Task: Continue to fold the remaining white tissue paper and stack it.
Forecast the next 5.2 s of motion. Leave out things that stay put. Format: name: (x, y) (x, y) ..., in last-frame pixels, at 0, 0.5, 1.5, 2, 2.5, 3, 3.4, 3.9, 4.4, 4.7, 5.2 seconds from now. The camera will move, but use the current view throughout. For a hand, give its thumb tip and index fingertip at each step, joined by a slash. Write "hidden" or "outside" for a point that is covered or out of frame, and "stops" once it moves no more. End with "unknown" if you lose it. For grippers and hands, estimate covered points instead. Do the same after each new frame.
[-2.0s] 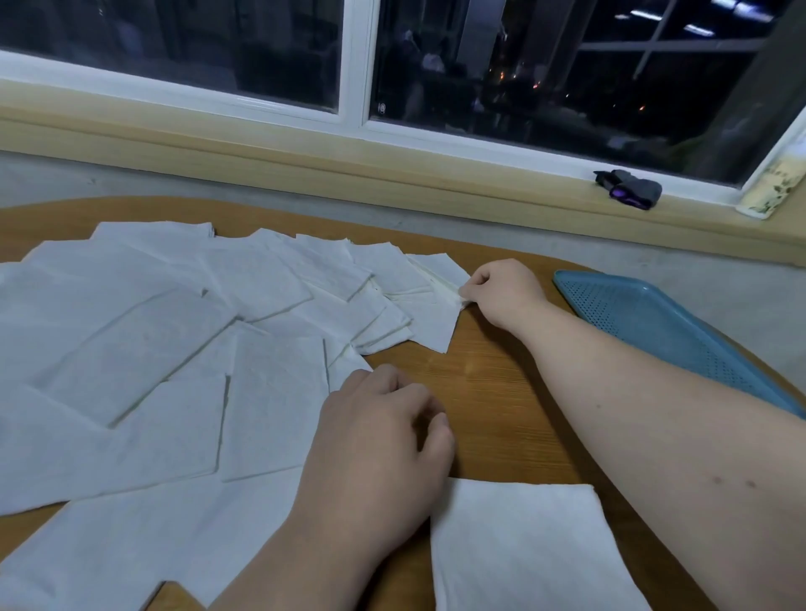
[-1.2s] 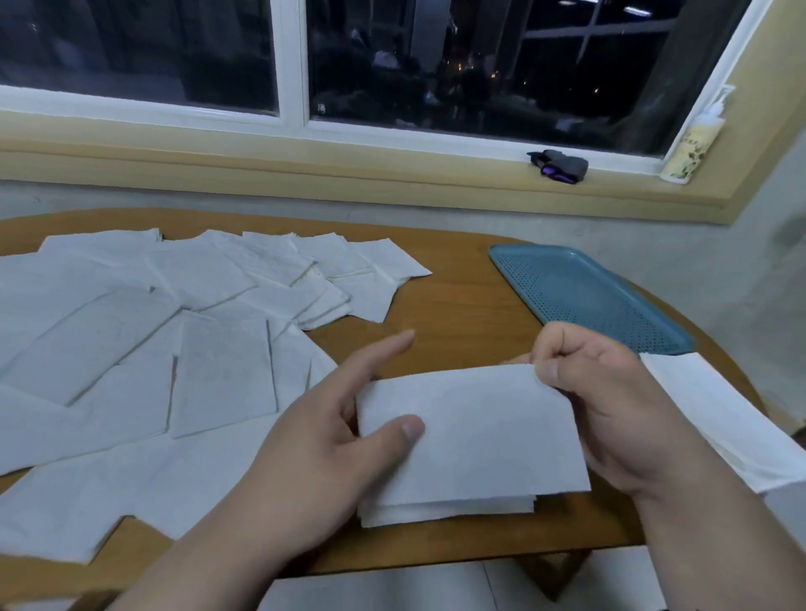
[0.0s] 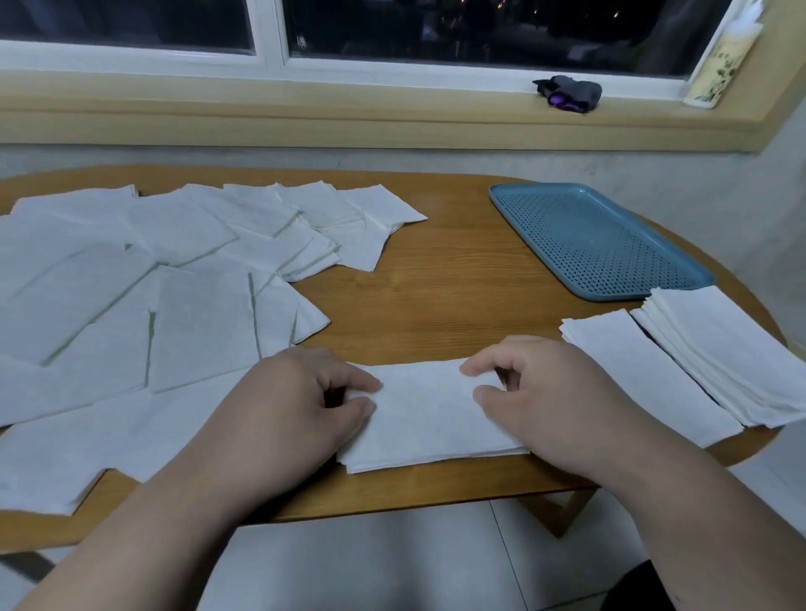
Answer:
small stack of white tissues: (435, 461) (435, 461) (435, 461) (435, 461) (435, 461) (435, 461) (435, 461) (435, 461) (435, 461) (435, 422) (436, 425)
white tissue sheet: (387, 205) (387, 205) (357, 199) (365, 200) (364, 199) (412, 374) (456, 387) (430, 393) (426, 413) (427, 411) hidden
left hand: (373, 397)/(387, 388) (386, 411)/(386, 399) (330, 296)/(341, 305) (336, 302)/(346, 312) (326, 300)/(337, 313) (369, 317)/(318, 208) (387, 387)/(382, 298) (373, 371)/(379, 357) (371, 391)/(380, 385) (370, 401)/(377, 387) (391, 410)/(414, 369)
right hand: (477, 379)/(455, 364) (480, 388)/(469, 379) (384, 221)/(389, 226) (398, 213)/(403, 222) (397, 195)/(399, 205) (486, 308)/(488, 314) (523, 307)/(532, 330) (479, 336)/(459, 340) (482, 374)/(457, 368) (473, 374)/(457, 364) (477, 399)/(477, 375)

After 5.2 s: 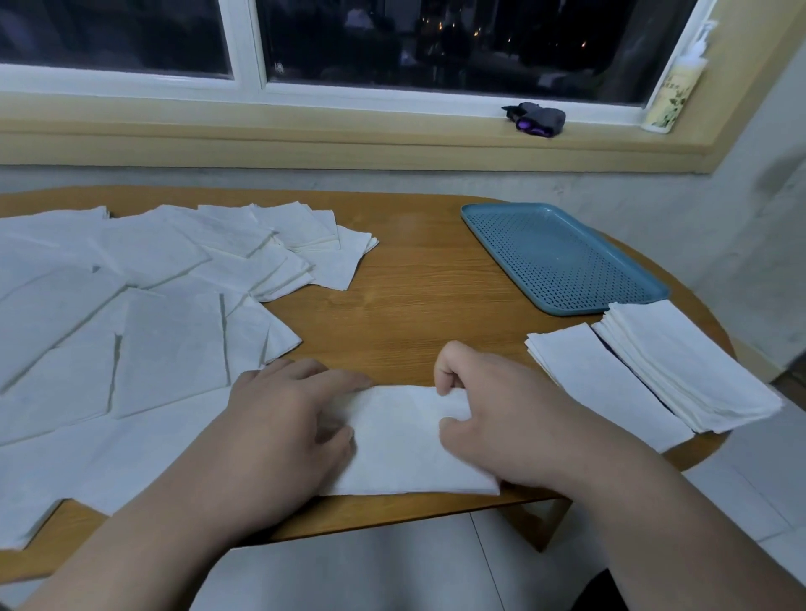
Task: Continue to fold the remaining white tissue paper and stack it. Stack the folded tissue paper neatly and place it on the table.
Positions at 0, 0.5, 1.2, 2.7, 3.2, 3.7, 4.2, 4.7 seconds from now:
small stack of white tissues: (405, 441) (517, 428) (576, 386) (608, 369) stops
white tissue sheet: (293, 223) (293, 223) (293, 223) (293, 223) (295, 222) (304, 225) (365, 329) (394, 377)
left hand: (359, 428)/(382, 387) (486, 359)/(511, 315) (577, 330)/(591, 306) (260, 312)/(266, 313) (246, 289)/(256, 289) (249, 292)/(258, 295) (311, 350)/(321, 339) (378, 430)/(381, 417)
right hand: (443, 414)/(443, 391) (588, 434)/(598, 387) (675, 405)/(648, 380) (317, 260)/(318, 257) (321, 227)/(327, 241) (336, 228)/(331, 239) (398, 340)/(396, 346) (444, 353)/(433, 350)

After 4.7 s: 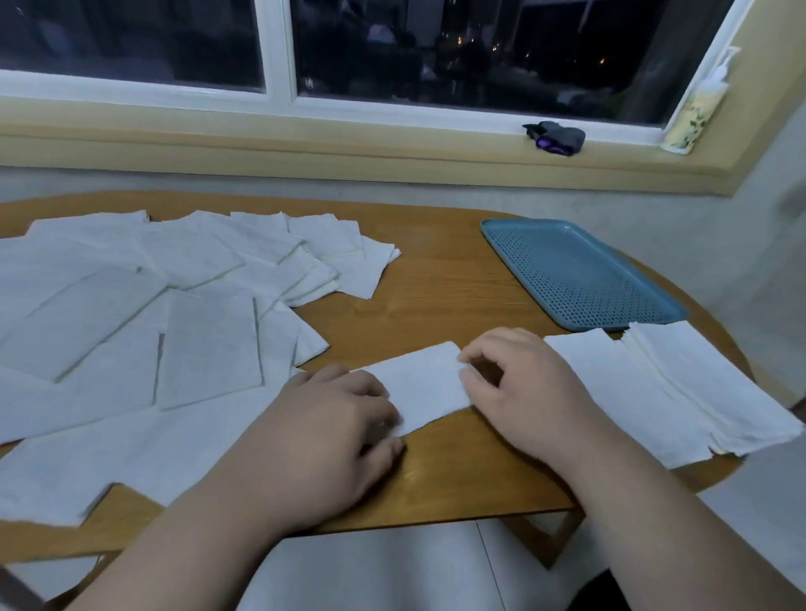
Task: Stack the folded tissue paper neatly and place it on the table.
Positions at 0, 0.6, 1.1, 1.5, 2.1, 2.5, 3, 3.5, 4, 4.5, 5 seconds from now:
white tissue sheet: (416, 385) (412, 399) (417, 403) (417, 403) (417, 403) (417, 403) (417, 403) (417, 403) hidden hidden hidden
white tissue sheet: (321, 233) (321, 233) (312, 230) (316, 233) (320, 233) (317, 233) (325, 229) (384, 302) (442, 397) (420, 391) (414, 394)
left hand: (406, 434)/(405, 423) (362, 382)/(367, 394) (309, 303)/(316, 309) (310, 298)/(315, 303) (312, 300)/(320, 305) (312, 300)/(320, 307) (313, 303)/(320, 311) (335, 291)/(325, 237) (387, 373)/(408, 327) (379, 369)/(384, 375) (379, 378)/(379, 360)
right hand: (466, 364)/(455, 361) (426, 348)/(424, 359) (352, 242)/(365, 243) (365, 242)/(366, 244) (364, 243)/(369, 244) (367, 241)/(363, 242) (368, 223)/(372, 238) (411, 288)/(423, 279) (477, 360)/(477, 340) (471, 346)/(446, 346) (469, 356)/(440, 345)

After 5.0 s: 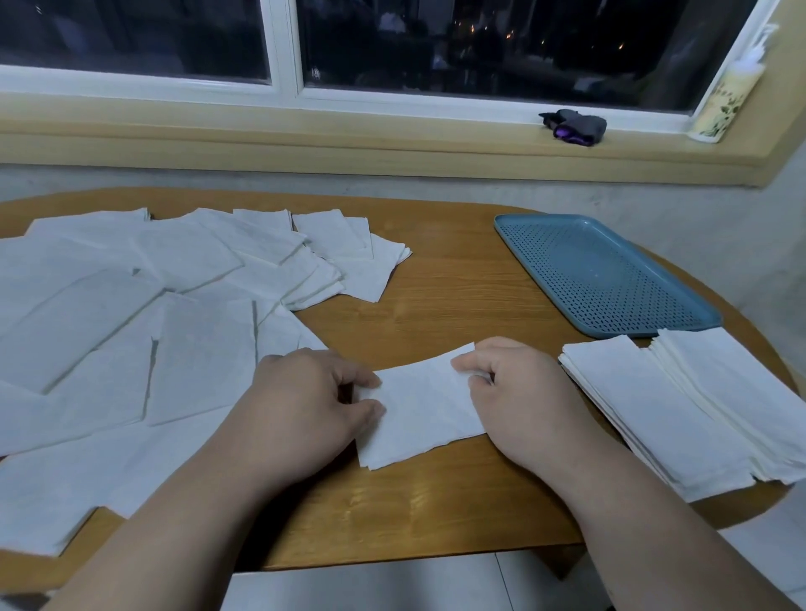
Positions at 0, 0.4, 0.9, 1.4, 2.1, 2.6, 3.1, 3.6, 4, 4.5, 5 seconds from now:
white tissue sheet: (422, 407) (423, 413) (420, 425) (420, 425) (420, 425) hidden hidden hidden hidden hidden hidden
white tissue sheet: (327, 233) (327, 233) (327, 233) (324, 234) (349, 220) (433, 405) (417, 419) (416, 404) (410, 416) (410, 422) (408, 423)
left hand: (383, 391)/(384, 370) (398, 404)/(394, 381) (371, 393)/(376, 381) (296, 314)/(312, 315) (288, 305)/(301, 298) (374, 391)/(383, 311) (342, 386)/(368, 379) (356, 408)/(372, 397) (354, 417)/(369, 411) (365, 427)/(375, 422) (344, 384)/(356, 384)
right hand: (482, 366)/(450, 353) (480, 382)/(454, 372) (425, 326)/(416, 327) (355, 239)/(371, 247) (362, 211)/(360, 204) (478, 373)/(460, 369) (484, 389)/(453, 371) (471, 368)/(448, 358) (467, 372)/(439, 369) (460, 388)/(446, 391) (434, 356)/(428, 371)

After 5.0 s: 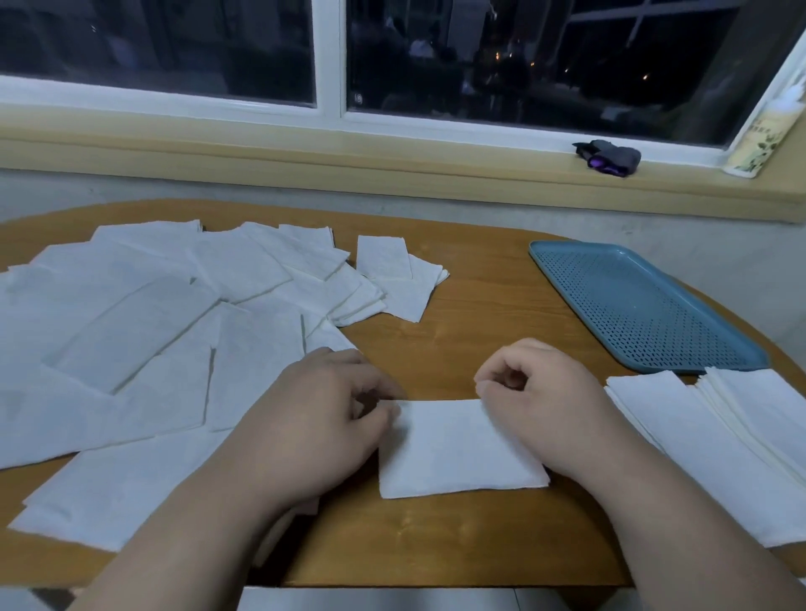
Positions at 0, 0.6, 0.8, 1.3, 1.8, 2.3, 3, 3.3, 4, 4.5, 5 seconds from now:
white tissue sheet: (383, 257) (386, 256) (387, 257) (389, 258) (459, 341) (502, 459) (449, 433) (445, 442) hidden hidden hidden
small stack of white tissues: hidden hidden hidden hidden hidden hidden hidden hidden (465, 470) (548, 533) (670, 488)
left hand: (397, 403)/(408, 403) (351, 334)/(357, 334) (352, 334)/(358, 332) (352, 336)/(358, 337) (383, 352)/(392, 337) (476, 454)/(487, 385) (412, 416)/(421, 416) (413, 426)/(416, 421) (442, 458)/(461, 409) (501, 471)/(535, 451) (683, 420)/(703, 429)
right hand: (481, 379)/(476, 395) (415, 271)/(423, 275) (421, 276)/(423, 274) (410, 266)/(418, 266) (487, 323)/(472, 300) (597, 429)/(596, 433) (501, 399)/(491, 400) (498, 409)/(483, 403) (528, 465)/(520, 461) (659, 543)/(651, 555) outside

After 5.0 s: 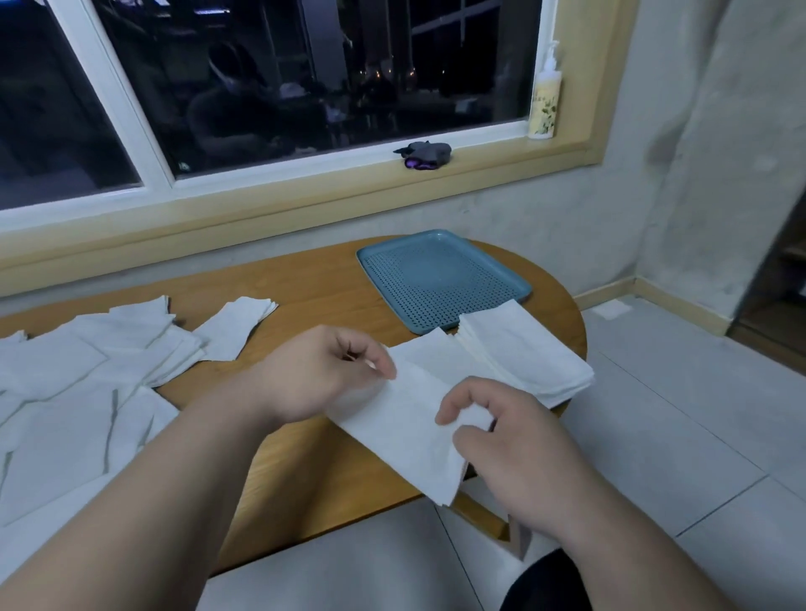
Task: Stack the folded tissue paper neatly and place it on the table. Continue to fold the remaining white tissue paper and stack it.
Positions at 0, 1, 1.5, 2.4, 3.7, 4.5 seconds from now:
small stack of white tissues: (409, 426) (445, 387) (451, 374) stops
overlapping white tissue sheets: (234, 326) (234, 326) (234, 326) (233, 328) (262, 384) (285, 415)
left hand: (382, 372)/(395, 373) (413, 350)/(430, 347) (318, 398)/(323, 394) (140, 410)/(153, 400) (188, 447)/(200, 431) (215, 435)/(219, 400)
right hand: (465, 434)/(438, 425) (483, 385)/(484, 384) (389, 407)/(389, 375) (227, 354)/(235, 365) (239, 457)/(253, 419) (244, 485)/(278, 449)

